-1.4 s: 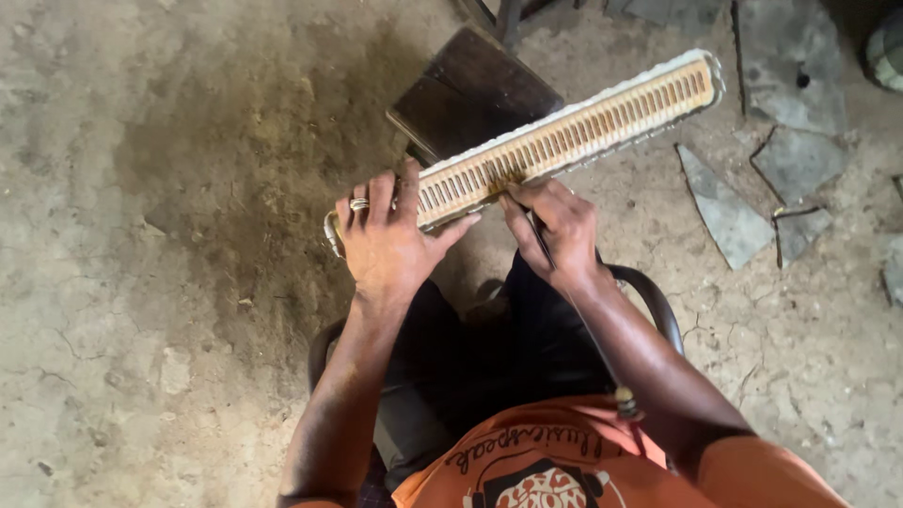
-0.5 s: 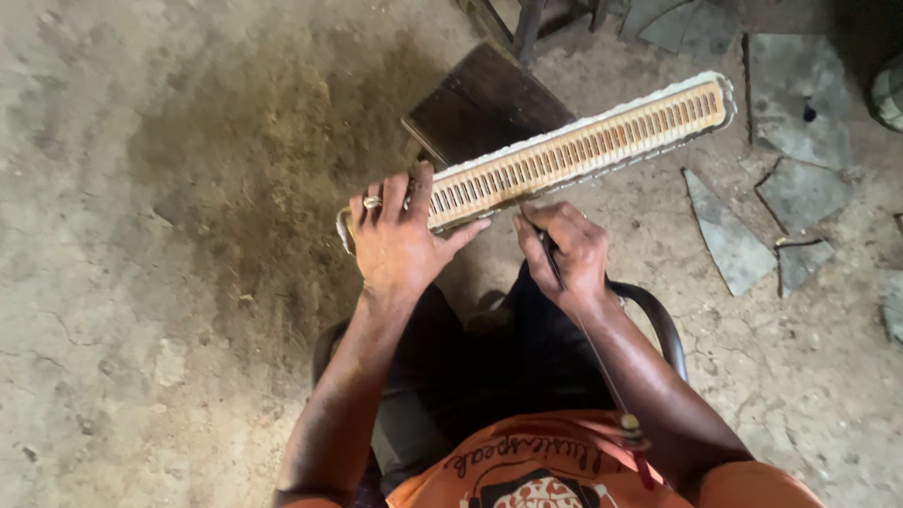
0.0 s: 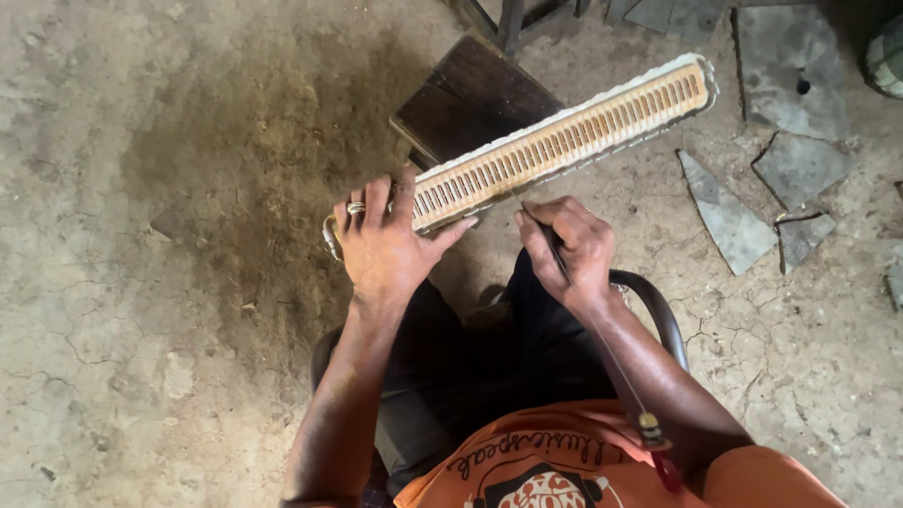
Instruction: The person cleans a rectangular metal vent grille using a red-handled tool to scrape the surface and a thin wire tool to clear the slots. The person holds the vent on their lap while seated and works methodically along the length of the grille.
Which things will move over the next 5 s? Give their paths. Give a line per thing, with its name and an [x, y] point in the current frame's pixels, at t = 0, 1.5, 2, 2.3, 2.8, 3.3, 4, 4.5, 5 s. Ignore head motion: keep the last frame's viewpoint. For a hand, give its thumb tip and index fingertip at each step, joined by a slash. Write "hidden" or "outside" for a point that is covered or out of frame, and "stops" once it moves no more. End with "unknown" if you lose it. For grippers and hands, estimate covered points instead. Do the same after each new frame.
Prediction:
thin metal tool with red handle: [600, 341] [599, 334] [558, 336] [567, 336] [581, 335] [584, 338] [592, 335] [593, 347] [616, 350]
right hand: [522, 214]/[525, 214] [526, 204]/[533, 205] [520, 201]/[527, 203] [523, 202]/[529, 199] [524, 206]/[530, 202] [526, 206]/[533, 201] [523, 207]/[527, 205] [522, 212]/[528, 208] [542, 217]/[547, 212]

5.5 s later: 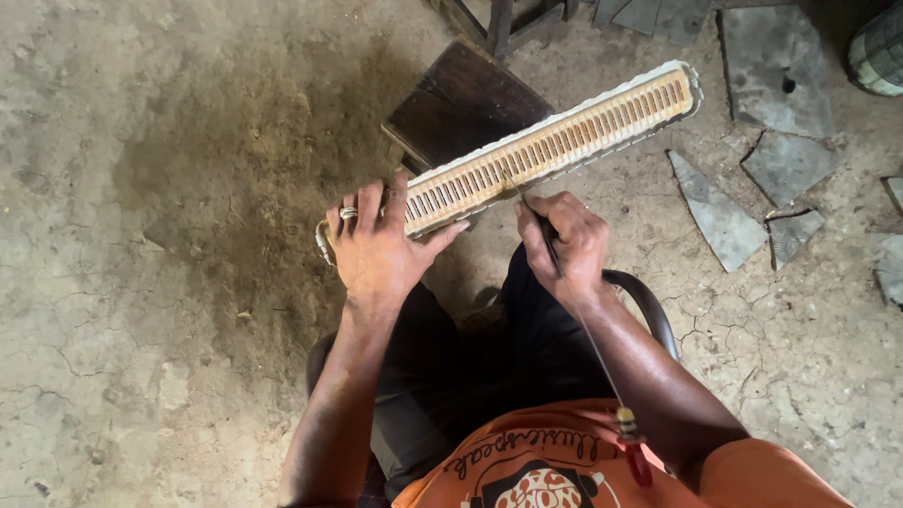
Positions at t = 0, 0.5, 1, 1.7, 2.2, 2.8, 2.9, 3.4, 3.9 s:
thin metal tool with red handle: [588, 334] [569, 334] [579, 335] [601, 313] [601, 337] [599, 332] [596, 332] [624, 348] [602, 335]
right hand: [523, 203]/[525, 204] [515, 203]/[519, 197] [517, 206]/[522, 198] [521, 203]/[525, 197] [527, 212]/[530, 209] [524, 206]/[532, 204] [525, 204]/[532, 199] [534, 218]/[542, 218] [523, 212]/[534, 215]

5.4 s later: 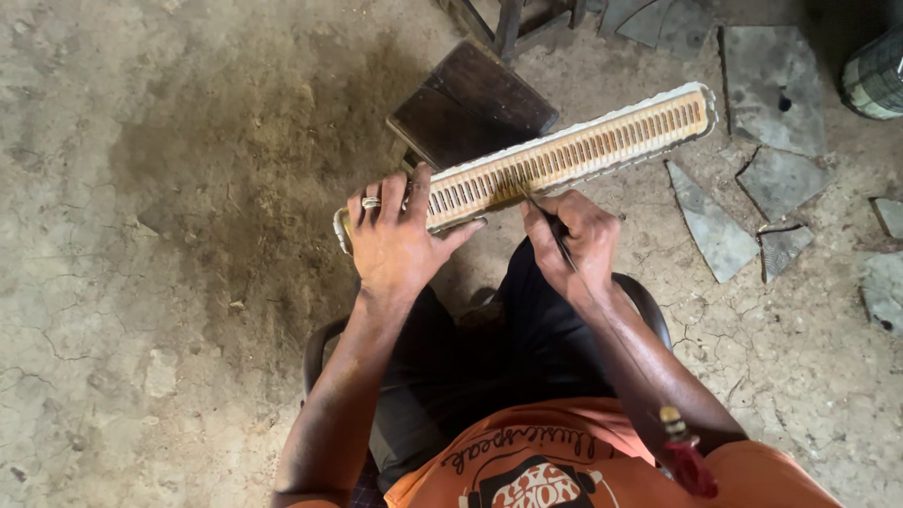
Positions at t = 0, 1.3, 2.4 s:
long slotted rectangular vent grille: [525, 169] [516, 150] [519, 154]
thin metal tool with red handle: [617, 333] [562, 204] [499, 152]
right hand: [528, 206]/[534, 202] [513, 188]/[536, 134] [503, 156]/[489, 126]

